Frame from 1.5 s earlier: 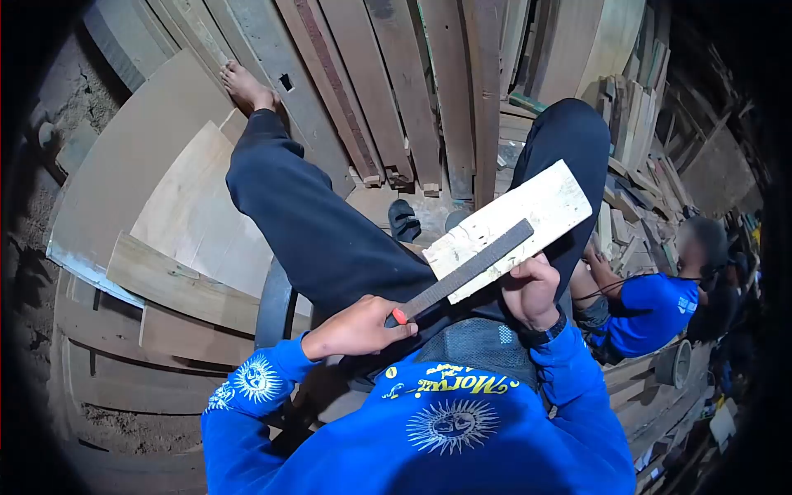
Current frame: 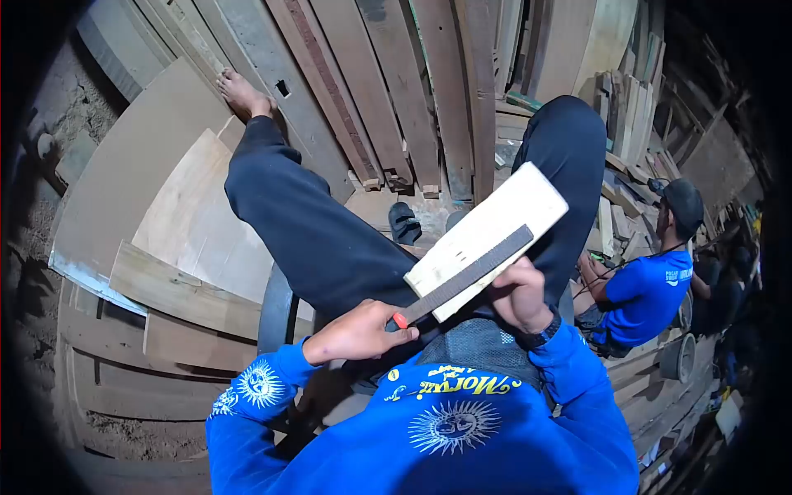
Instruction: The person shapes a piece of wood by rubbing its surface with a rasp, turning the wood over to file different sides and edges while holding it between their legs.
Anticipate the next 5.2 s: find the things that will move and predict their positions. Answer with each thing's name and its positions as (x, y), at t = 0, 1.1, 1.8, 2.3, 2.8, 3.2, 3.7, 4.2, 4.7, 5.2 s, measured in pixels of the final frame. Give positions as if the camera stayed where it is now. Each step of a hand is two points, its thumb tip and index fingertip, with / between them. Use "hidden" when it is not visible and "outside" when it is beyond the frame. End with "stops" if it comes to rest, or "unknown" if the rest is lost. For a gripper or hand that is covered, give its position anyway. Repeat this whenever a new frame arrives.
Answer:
pale wooden block: (488, 240) (488, 241) (503, 231) (501, 233) (496, 234) (470, 251) (467, 254) (466, 254) (480, 245) (492, 238)
right hand: (499, 279)/(479, 246) (499, 281)/(480, 243) (513, 270)/(495, 235) (512, 272)/(491, 237) (510, 271)/(488, 240) (486, 291)/(463, 258) (480, 294)/(458, 259) (478, 295)/(456, 261) (490, 285)/(469, 252) (501, 278)/(482, 239)

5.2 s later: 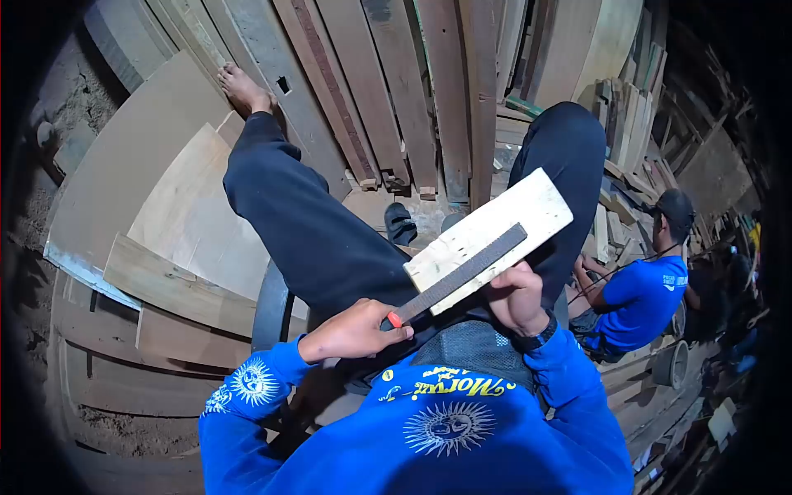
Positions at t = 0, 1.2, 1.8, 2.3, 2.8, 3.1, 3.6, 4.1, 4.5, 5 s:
pale wooden block: (490, 240) (479, 248) (467, 256) (482, 246) (498, 235) (474, 249) (467, 254) (469, 254) (502, 233) (508, 230)
right hand: (499, 280)/(481, 241) (487, 290)/(470, 254) (479, 298)/(460, 265) (491, 288)/(471, 250) (509, 275)/(490, 237) (486, 289)/(466, 252) (479, 296)/(460, 258) (479, 295)/(460, 262) (514, 273)/(495, 236) (518, 270)/(501, 231)

